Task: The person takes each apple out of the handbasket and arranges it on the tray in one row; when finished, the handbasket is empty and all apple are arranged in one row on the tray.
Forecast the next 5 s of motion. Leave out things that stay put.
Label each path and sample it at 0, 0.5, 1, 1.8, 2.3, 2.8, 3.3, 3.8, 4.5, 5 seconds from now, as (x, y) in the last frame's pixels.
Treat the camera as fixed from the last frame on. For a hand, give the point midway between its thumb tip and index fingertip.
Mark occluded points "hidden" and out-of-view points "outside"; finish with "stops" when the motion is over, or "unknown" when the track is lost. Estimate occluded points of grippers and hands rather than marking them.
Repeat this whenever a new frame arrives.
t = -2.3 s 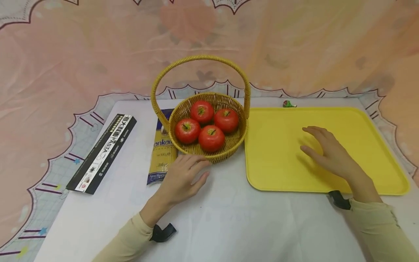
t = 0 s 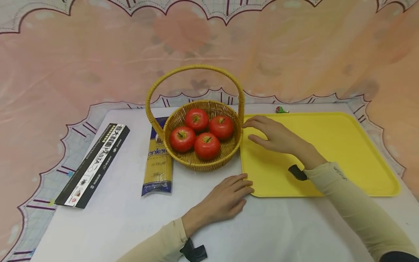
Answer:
red apple: (221, 127) (221, 127) (221, 127) (219, 127) (219, 127) (221, 129) (223, 133) (229, 128) (244, 121) (254, 116)
right hand: (241, 133) (232, 135) (216, 136) (209, 132) (209, 133) (212, 134) (214, 134) (221, 128) (238, 121) (248, 117)

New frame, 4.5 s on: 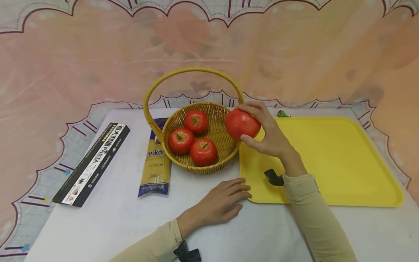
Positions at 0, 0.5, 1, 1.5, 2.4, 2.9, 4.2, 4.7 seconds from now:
red apple: (243, 124) (253, 119) (259, 115) (263, 117) (259, 129) (257, 130) (259, 137) (259, 137)
right hand: (236, 124) (246, 120) (252, 114) (252, 116) (248, 129) (247, 130) (241, 128) (227, 137)

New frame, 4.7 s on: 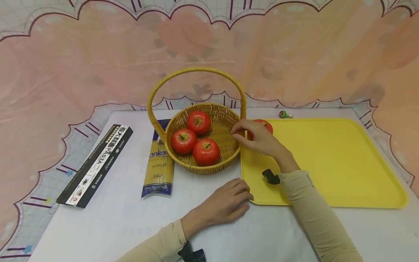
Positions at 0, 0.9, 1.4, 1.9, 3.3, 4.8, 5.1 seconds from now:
red apple: (206, 152) (206, 152) (206, 153) (206, 152) (223, 137) (267, 125) (273, 124)
yellow plastic tray: (316, 162) (319, 169) stops
left hand: (246, 203) (252, 214) (253, 214) (253, 213) (251, 211) stops
right hand: (229, 136) (211, 144) (201, 151) (195, 153) (214, 138) (257, 123) (264, 121)

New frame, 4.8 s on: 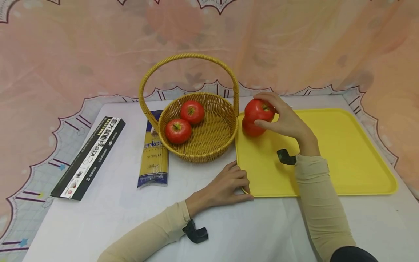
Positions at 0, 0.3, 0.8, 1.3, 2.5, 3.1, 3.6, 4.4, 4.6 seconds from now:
red apple: (259, 113) (266, 112) (268, 112) (274, 112) (280, 120) (280, 122) stops
right hand: (250, 111) (256, 109) (260, 108) (266, 107) (271, 114) (271, 116) (270, 118) (263, 110) (256, 110)

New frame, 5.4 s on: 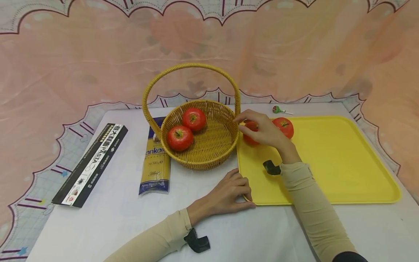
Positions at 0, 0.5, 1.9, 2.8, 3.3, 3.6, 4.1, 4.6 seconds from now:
red apple: (194, 119) (194, 119) (194, 119) (196, 121) (196, 122) (198, 122) (201, 125) (203, 126)
right hand: (233, 126) (218, 131) (190, 124) (189, 128) (190, 130) (191, 130) stops

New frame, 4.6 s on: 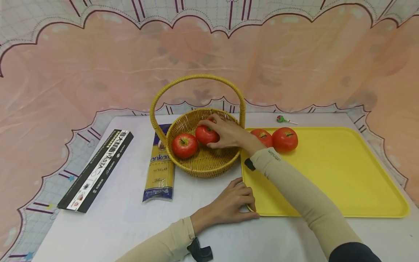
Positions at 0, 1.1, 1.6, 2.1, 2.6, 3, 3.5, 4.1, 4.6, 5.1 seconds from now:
red apple: (208, 133) (214, 131) (221, 132) (232, 132) (242, 131) (255, 127) (273, 121) (283, 123) (290, 124) (300, 124)
right hand: (199, 135) (205, 134) (213, 135) (225, 134) (236, 132) (250, 127) (266, 120) (276, 122) (282, 121) (292, 120)

